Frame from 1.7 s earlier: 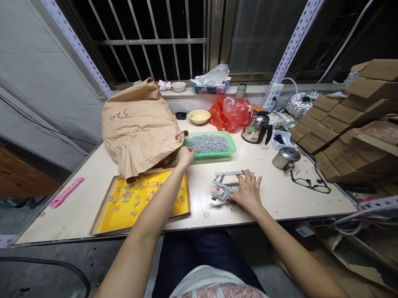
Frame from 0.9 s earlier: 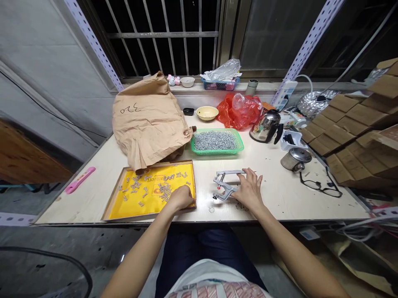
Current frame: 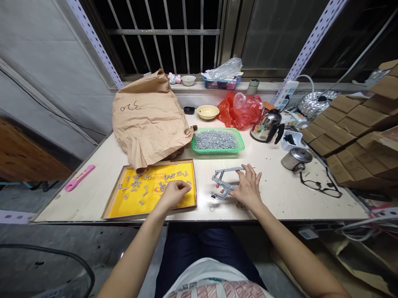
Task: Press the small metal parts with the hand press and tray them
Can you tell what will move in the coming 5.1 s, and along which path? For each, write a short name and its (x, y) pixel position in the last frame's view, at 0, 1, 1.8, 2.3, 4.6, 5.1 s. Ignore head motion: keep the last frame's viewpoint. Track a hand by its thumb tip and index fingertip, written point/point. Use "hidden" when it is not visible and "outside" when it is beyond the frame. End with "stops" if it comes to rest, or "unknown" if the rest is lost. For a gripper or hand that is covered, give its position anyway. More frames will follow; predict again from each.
small metal part: (188, 185) (211, 192) (207, 194) (210, 192) hidden hidden
left hand: (192, 189)/(191, 191) (211, 193)/(211, 192) (205, 191)/(209, 192) (212, 189)/(212, 192) unknown
right hand: (224, 187)/(235, 172) (220, 184)/(232, 167) (221, 184)/(229, 172) (221, 182)/(228, 177) (227, 186)/(238, 175) (227, 187)/(238, 175)

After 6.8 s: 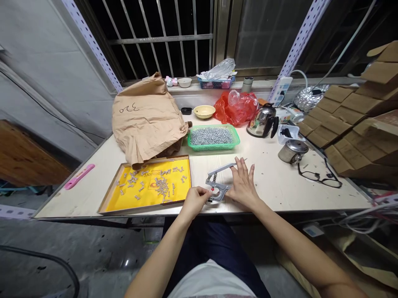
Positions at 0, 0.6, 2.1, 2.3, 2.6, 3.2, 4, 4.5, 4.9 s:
grey metal hand press: (220, 185) (218, 185) (231, 177) (231, 177) (231, 180) (228, 182) (219, 184) (217, 180) (223, 174)
small metal part: hidden hidden hidden hidden hidden (189, 182) (212, 192) (211, 187) hidden
left hand: (214, 192)/(211, 196) (215, 195)/(212, 199) (198, 143)/(200, 145) (197, 139)/(199, 139) (179, 157)/(181, 160) (191, 184)/(188, 189) (217, 194)/(213, 198) (217, 186)/(214, 192) (199, 151)/(198, 153)
right hand: (221, 186)/(230, 168) (220, 187)/(229, 168) (232, 178)/(243, 166) (233, 177)/(243, 166) (231, 181)/(242, 168) (227, 183)/(237, 169) (223, 182)/(230, 168) (222, 179)/(229, 175) (223, 174)/(235, 162)

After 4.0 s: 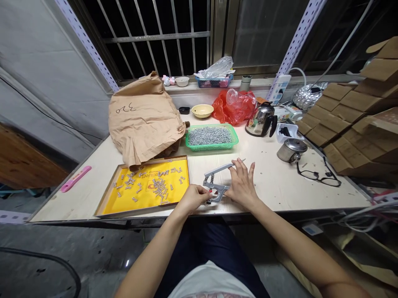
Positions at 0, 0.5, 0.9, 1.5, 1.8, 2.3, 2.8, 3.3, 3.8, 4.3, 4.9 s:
grey metal hand press: (217, 185) (216, 181) (222, 174) (220, 178) (219, 179) (215, 180) (216, 184) (215, 182) (217, 177) (220, 176) (216, 181)
left hand: (216, 195)/(211, 200) (215, 187)/(212, 193) (197, 152)/(196, 154) (171, 183)/(167, 186) (171, 194)/(167, 197) (209, 184)/(207, 190) (214, 192)/(208, 199) (210, 185)/(210, 193) (211, 183)/(207, 187) (189, 145)/(188, 144) (167, 193)/(165, 195)
right hand: (221, 183)/(229, 169) (220, 180)/(228, 176) (221, 175)/(233, 163) (219, 178)/(230, 165) (219, 180)/(230, 166) (216, 180)/(225, 163) (218, 183)/(226, 166) (221, 180)/(228, 178) (217, 178)/(228, 162) (218, 177)/(230, 164) (216, 182)/(226, 167)

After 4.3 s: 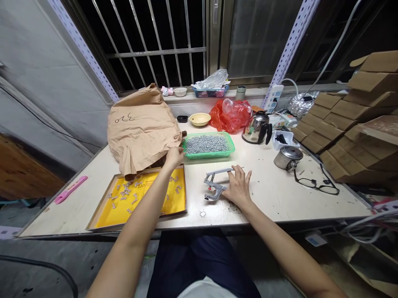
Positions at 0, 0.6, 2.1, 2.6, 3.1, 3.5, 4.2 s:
left hand: (186, 153)/(185, 153) (164, 203)/(161, 205) (201, 191)/(204, 196) (206, 188)/(206, 192) (185, 151)/(187, 155) (157, 195)/(158, 197) (199, 193)/(197, 195)
right hand: (216, 186)/(227, 173) (213, 191)/(223, 176) (217, 188)/(225, 185) (216, 185)/(227, 171) (217, 185)/(229, 172) (215, 189)/(226, 174) (214, 189)/(225, 174)

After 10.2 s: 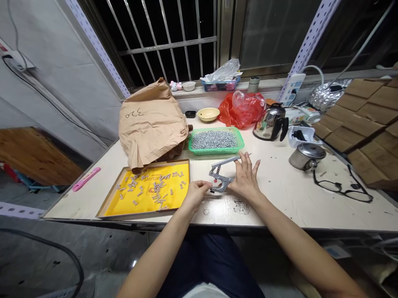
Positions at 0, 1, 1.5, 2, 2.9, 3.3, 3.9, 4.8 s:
small metal part: (211, 184) (212, 186) (212, 187) (212, 187) (199, 161) hidden hidden hidden
small metal part: hidden hidden hidden hidden hidden hidden (182, 177) (212, 187)
left hand: (215, 184)/(213, 186) (215, 187)/(213, 189) (215, 187)/(213, 190) (214, 186)/(212, 188) (201, 161)/(201, 163) (186, 152)/(188, 153) (185, 181)/(184, 183) (214, 188)/(213, 191)
right hand: (222, 178)/(234, 160) (220, 180)/(232, 162) (220, 180)/(231, 161) (221, 179)/(229, 171) (223, 173)/(237, 161) (225, 175)/(237, 162) (221, 181)/(232, 164) (219, 180)/(231, 164)

